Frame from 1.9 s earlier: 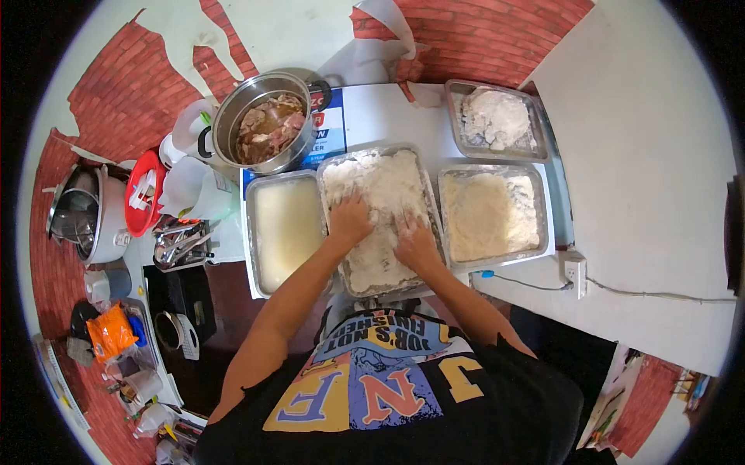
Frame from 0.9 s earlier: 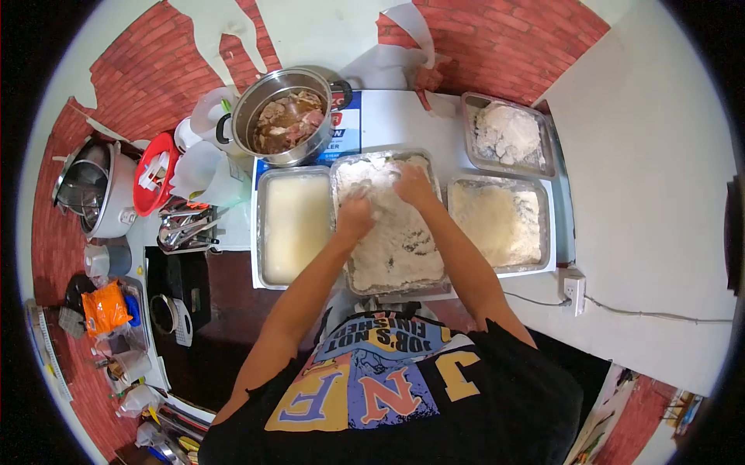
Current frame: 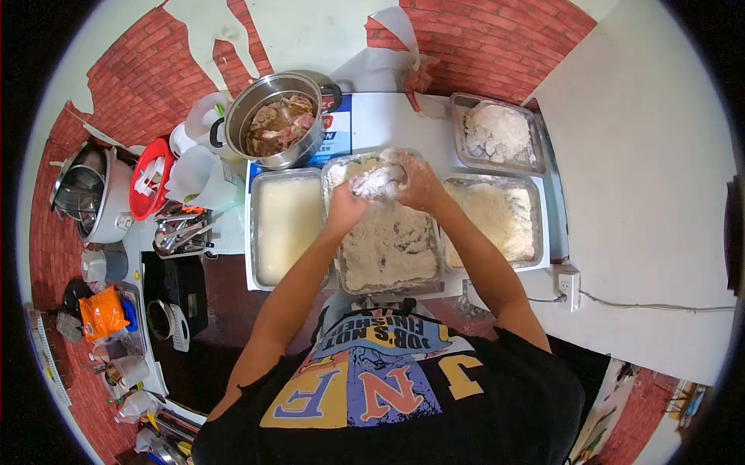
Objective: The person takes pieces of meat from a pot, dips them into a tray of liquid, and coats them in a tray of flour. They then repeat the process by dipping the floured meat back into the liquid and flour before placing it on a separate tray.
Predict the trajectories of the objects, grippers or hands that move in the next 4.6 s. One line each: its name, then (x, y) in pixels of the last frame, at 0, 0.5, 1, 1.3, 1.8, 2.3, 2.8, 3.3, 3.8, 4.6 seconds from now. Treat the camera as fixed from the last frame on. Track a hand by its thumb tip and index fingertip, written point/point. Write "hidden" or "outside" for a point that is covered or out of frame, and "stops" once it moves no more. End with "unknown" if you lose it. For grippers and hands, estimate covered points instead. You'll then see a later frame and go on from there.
flat slice of flour-coated meat: (377, 181) (392, 184) (391, 190) (407, 187) (398, 179) (301, 223) (290, 237) (278, 222) (283, 221) (242, 188)
left hand: (369, 196)/(362, 181) (376, 192)/(378, 175) (360, 218)/(357, 203) (365, 237)/(360, 223) (371, 258)/(359, 245) (378, 270)/(371, 257) (376, 277)/(373, 267) (374, 278)/(376, 264) (374, 279)/(379, 260) (375, 286)/(374, 273)
right hand: (390, 187)/(391, 155) (414, 173)/(407, 156) (414, 187)/(405, 169) (419, 183)/(412, 163) (412, 172)/(405, 154) (314, 217)/(304, 199) (290, 218)/(291, 208) (282, 226)/(274, 210) (287, 215)/(280, 196) (247, 179)/(248, 167)

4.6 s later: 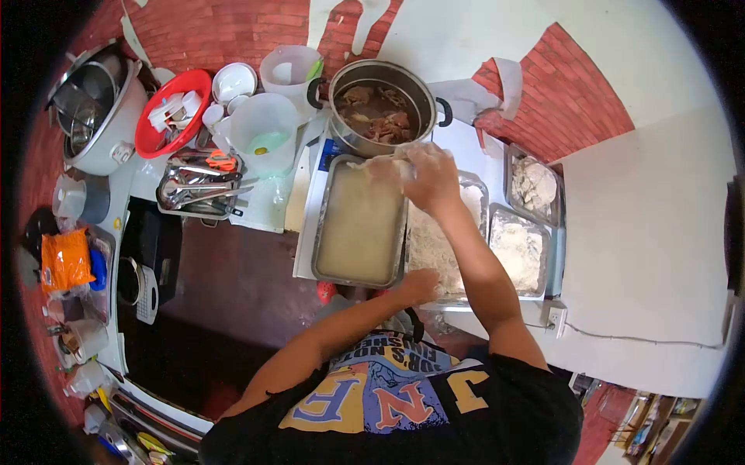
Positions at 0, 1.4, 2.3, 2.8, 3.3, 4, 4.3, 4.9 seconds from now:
flat slice of flour-coated meat: (387, 171) (526, 245) (507, 246) (507, 246) (507, 246) (507, 246) (507, 246) (513, 238)
left hand: (434, 293)/(432, 282) (517, 276)/(518, 264) (517, 257)/(517, 242) (519, 282)/(515, 253) (505, 285)/(499, 272) (509, 278)/(506, 264) (497, 267)/(493, 256) (512, 237)/(502, 221)
right hand: (400, 164)/(402, 152) (548, 242)/(548, 234) (526, 261)/(529, 249) (526, 282)/(538, 263) (526, 290)/(529, 284) (526, 277)/(529, 267) (510, 268)/(518, 260) (530, 247)/(534, 241)

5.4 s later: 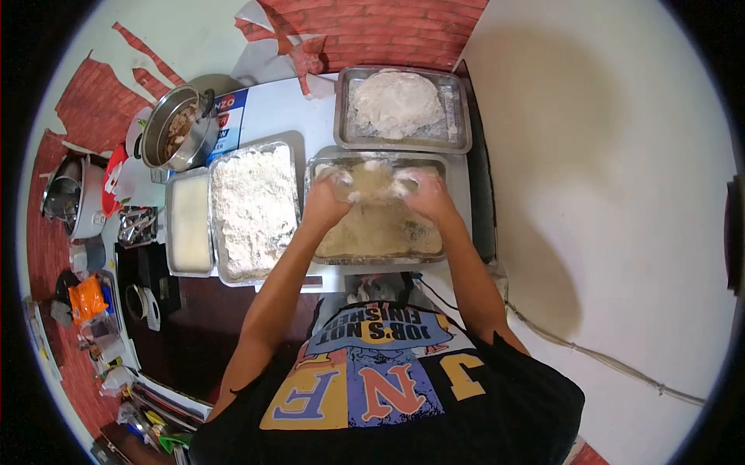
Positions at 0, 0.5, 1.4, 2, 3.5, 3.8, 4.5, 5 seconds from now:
flat slice of flour-coated meat: (372, 181) (374, 180) (371, 189) (375, 181) (367, 197) (367, 197) (378, 190) (389, 190)
left hand: (356, 198)/(346, 177) (360, 201)/(354, 185) (354, 240)/(342, 221) (359, 196)/(349, 177) (355, 243)/(345, 225) (347, 229)/(343, 211) (375, 192)/(372, 167) (386, 195)/(387, 174)
right hand: (403, 195)/(406, 176) (396, 194)/(397, 179) (373, 233)/(384, 216) (387, 200)/(399, 182) (367, 237)/(379, 223) (379, 227)/(384, 213) (388, 193)/(391, 174) (393, 186)/(404, 167)

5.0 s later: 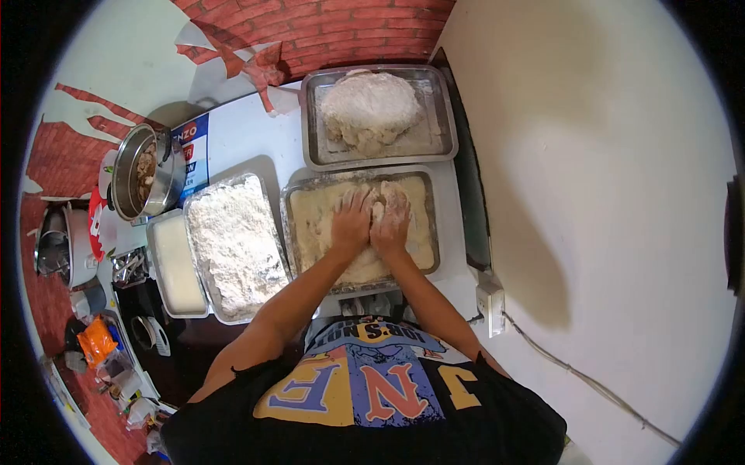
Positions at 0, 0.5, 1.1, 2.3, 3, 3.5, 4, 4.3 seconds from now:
flat slice of flour-coated meat: (371, 212) (369, 210) (358, 214) (344, 220) (340, 224) (352, 232) (358, 236) (363, 233)
left hand: (369, 216)/(367, 193) (363, 217)/(362, 196) (347, 217)/(345, 197) (329, 241)/(321, 221) (330, 244)/(325, 226) (350, 284)/(343, 272) (362, 294)/(355, 279) (369, 294)/(363, 277)
right hand: (375, 209)/(385, 187) (379, 209)/(382, 186) (366, 216)/(371, 193) (354, 218)/(361, 191) (350, 217)/(358, 195) (368, 256)/(361, 239) (378, 274)/(372, 256) (381, 275)/(379, 258)

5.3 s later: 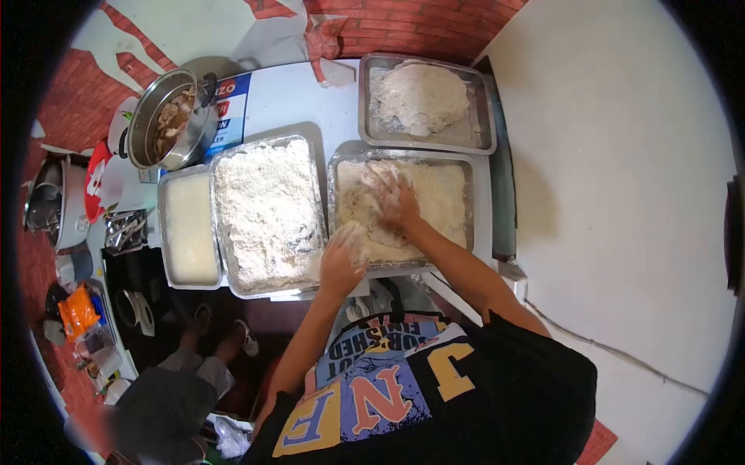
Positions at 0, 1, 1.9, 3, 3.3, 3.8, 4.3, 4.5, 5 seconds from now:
flat slice of flour-coated meat: (378, 209) (411, 174) (404, 195) (404, 198) (415, 204) (409, 196) (420, 184) (435, 183) (442, 205)
left hand: (364, 255)/(359, 230) (394, 187)/(396, 169) (381, 241)/(372, 229) (398, 222)/(394, 196) (405, 226)/(401, 204) (380, 246)/(374, 226) (366, 258)/(368, 236) (362, 264)/(365, 242) (358, 263)/(362, 243)
right hand: (369, 204)/(368, 181) (441, 191)/(448, 171) (418, 237)/(422, 230) (413, 219)/(416, 198) (431, 210)/(443, 198) (427, 212)/(433, 189) (440, 180)/(449, 157) (453, 184)/(468, 153) (465, 196)/(481, 172)

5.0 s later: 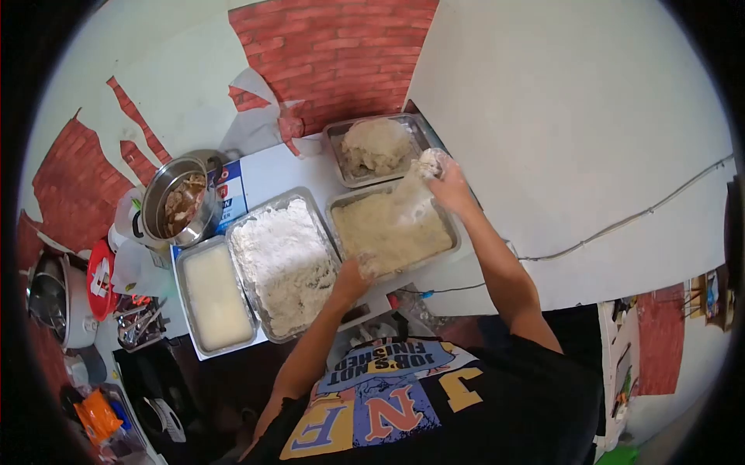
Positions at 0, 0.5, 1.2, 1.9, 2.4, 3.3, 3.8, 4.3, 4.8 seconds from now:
flat slice of flour-coated meat: (416, 186) (396, 134) (382, 143) (373, 145) stops
left hand: (373, 273)/(370, 256) (372, 259)/(368, 242) (374, 258)/(368, 249) (378, 244)/(374, 240) (371, 229)/(372, 225) (232, 246)/(221, 228) (181, 238)/(200, 226) (175, 269)/(182, 260) (141, 311)/(148, 302)
right hand: (427, 174)/(430, 159) (406, 116)/(405, 105) (413, 136)/(416, 129) (405, 195)/(400, 190) (412, 182)/(387, 202) (296, 203)/(286, 202) (254, 202)/(242, 200) (194, 186)/(191, 182) (194, 193)/(196, 186)

